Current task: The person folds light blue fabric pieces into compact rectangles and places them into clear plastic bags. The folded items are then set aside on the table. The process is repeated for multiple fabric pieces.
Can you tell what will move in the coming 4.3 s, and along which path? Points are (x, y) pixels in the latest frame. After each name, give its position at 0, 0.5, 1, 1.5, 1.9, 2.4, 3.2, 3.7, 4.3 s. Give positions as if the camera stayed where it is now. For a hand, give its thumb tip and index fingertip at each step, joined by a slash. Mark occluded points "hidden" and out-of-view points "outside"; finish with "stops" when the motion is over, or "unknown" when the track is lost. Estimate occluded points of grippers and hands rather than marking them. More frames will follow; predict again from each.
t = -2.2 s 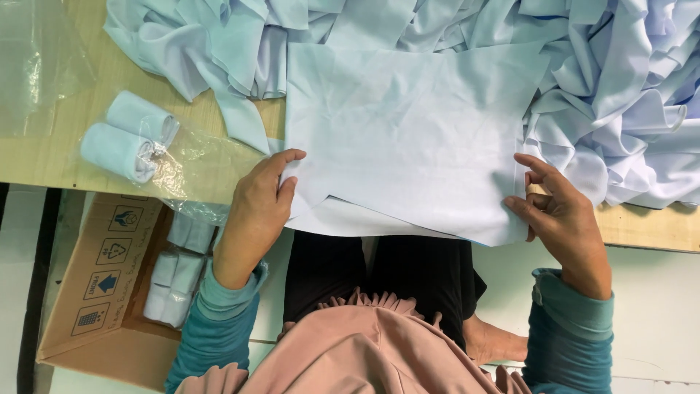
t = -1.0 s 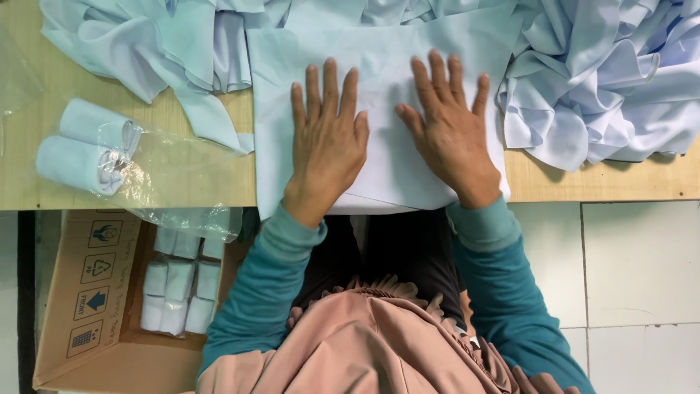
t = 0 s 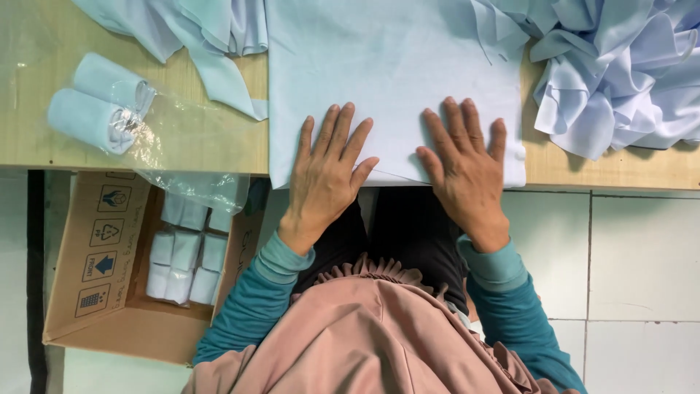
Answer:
light blue fabric piece: (394, 88) (394, 88) (395, 99) (394, 81) (391, 73) (393, 75) (389, 103) (394, 122) (393, 128)
left hand: (376, 159)/(368, 118) (289, 169)/(318, 150) (289, 180)/(298, 162) (272, 90)/(269, 78) (274, 71)/(261, 41) (288, 37)/(301, 16) (263, 69)/(273, 56) (264, 144)/(280, 128) (268, 144)/(277, 130)
right hand: (417, 150)/(429, 107) (440, 176)/(447, 146) (473, 169)/(467, 162) (501, 107)/(508, 93) (513, 83)/(516, 60) (460, 38)/(492, 3) (518, 87)/(516, 64) (515, 155)/(506, 134) (511, 149)/(513, 144)

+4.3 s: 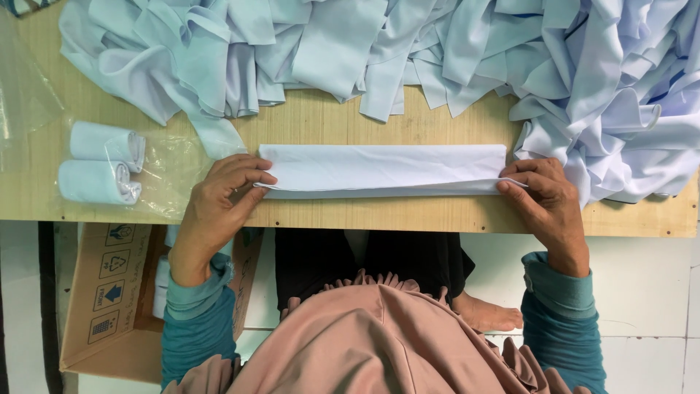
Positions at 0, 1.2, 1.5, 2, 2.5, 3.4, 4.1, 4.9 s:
light blue fabric piece: (383, 171) (385, 171) (390, 174) (383, 174) (375, 173) (363, 176) stops
left hand: (264, 196)/(271, 184) (270, 198)/(267, 187) (297, 200)/(303, 183) (464, 194)/(471, 185) (465, 182)/(469, 169) (447, 160)/(459, 138) (439, 165)/(450, 136) (436, 186)/(444, 175)
right hand: (497, 188)/(500, 182) (489, 187)/(506, 180) (489, 190)/(509, 182) (480, 182)/(501, 161) (472, 172)/(489, 171) (447, 184)/(475, 133) (444, 194)/(463, 130) (440, 198)/(459, 132)

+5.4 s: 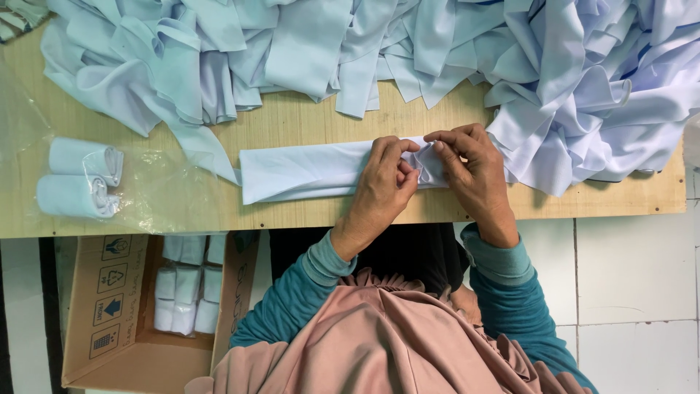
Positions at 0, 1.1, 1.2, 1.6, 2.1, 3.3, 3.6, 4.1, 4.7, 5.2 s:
light blue fabric piece: (343, 170) (342, 170) (341, 170) (345, 169) (340, 170) (330, 171) (330, 171) (333, 171) (330, 176) (329, 175)
left hand: (414, 171)/(415, 147) (417, 174)/(417, 143) (422, 173)/(417, 143) (419, 167)/(417, 142) (409, 154)/(415, 143) (389, 143)/(390, 114) (389, 142)/(383, 111) (389, 138)/(382, 107) (368, 188)/(373, 165) (359, 185)/(355, 153)
right hand: (435, 143)/(428, 136) (425, 178)/(431, 128) (425, 174)/(429, 127) (420, 176)/(451, 149) (416, 179)/(425, 156) (395, 185)/(390, 167) (400, 179)/(393, 162) (390, 176)/(399, 159) (383, 183)/(391, 163) (390, 186)/(388, 163)

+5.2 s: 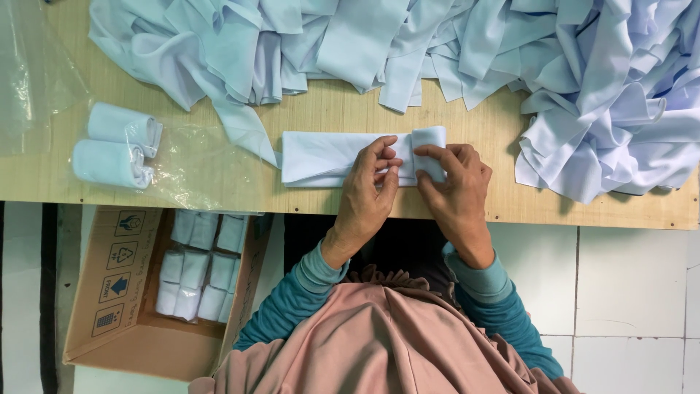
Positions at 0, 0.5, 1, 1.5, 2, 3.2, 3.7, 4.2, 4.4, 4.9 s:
light blue fabric piece: (361, 156) (347, 157) (349, 154) (348, 152) (350, 151) (374, 148) (375, 151) (374, 155) (375, 152) (373, 149)
left hand: (391, 168)/(392, 136) (393, 165)/(389, 129) (388, 154)/(383, 113) (375, 171)/(368, 137) (391, 172)/(378, 119) (368, 185)/(385, 164) (385, 210)/(381, 189) (382, 211)/(376, 186) (376, 195)/(361, 168) (370, 176)/(359, 159)
right hand: (417, 174)/(419, 151) (408, 166)/(411, 121) (410, 175)/(435, 123) (412, 170)/(425, 122) (403, 159)/(387, 136) (404, 204)/(391, 181) (409, 199)/(393, 182) (410, 194)/(398, 179) (409, 182)/(406, 165) (396, 165)/(394, 146)

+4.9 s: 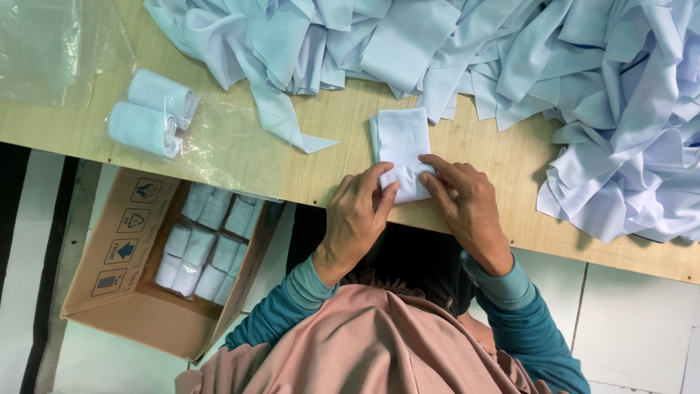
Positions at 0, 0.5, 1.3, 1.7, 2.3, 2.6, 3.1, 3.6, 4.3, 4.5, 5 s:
light blue fabric piece: (404, 156) (403, 153) (411, 168) (411, 167) (411, 164) (409, 162) (405, 157) (408, 152) (395, 145) (382, 140) (387, 145)
left hand: (397, 183)/(390, 164) (398, 174)/(403, 166) (407, 222)/(398, 183) (402, 211)/(399, 168) (393, 184)/(383, 146) (391, 176)/(381, 142) (386, 160)/(385, 139) (391, 161)/(405, 136) (396, 159)/(395, 129) (393, 151)/(358, 116) (388, 150)/(372, 117)
right hand: (423, 175)/(423, 158) (428, 170)/(425, 158) (424, 207)/(425, 173) (428, 202)/(427, 165) (429, 171)/(429, 152) (427, 153)/(425, 141) (421, 135)/(422, 132) (412, 129)/(420, 126) (399, 142)/(393, 101) (399, 139)/(386, 100) (387, 151)/(378, 120)

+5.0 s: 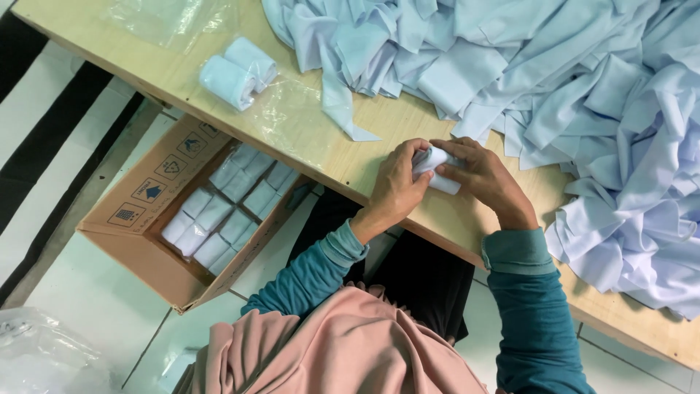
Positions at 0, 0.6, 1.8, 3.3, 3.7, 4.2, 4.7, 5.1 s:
light blue fabric piece: (435, 169) (366, 152) (309, 130) (280, 130) (278, 127) (275, 112) (283, 113) (283, 113)
clear plastic bag with fabric rolls: (270, 102) (270, 102) (275, 106) (285, 119) (286, 116) (284, 102) stops
left hand: (434, 174)/(429, 144) (338, 160)/(318, 136) (326, 144)/(323, 146) (289, 133)/(257, 104) (290, 132)/(259, 103) (323, 131)/(299, 97) (415, 122)/(420, 93) (521, 108)/(538, 92)
right hand: (437, 171)/(434, 146) (380, 148)/(386, 124) (341, 129)/(335, 122) (300, 139)/(308, 125) (313, 137)/(307, 121) (338, 141)/(330, 107) (526, 114)/(519, 101) (551, 99)/(584, 64)

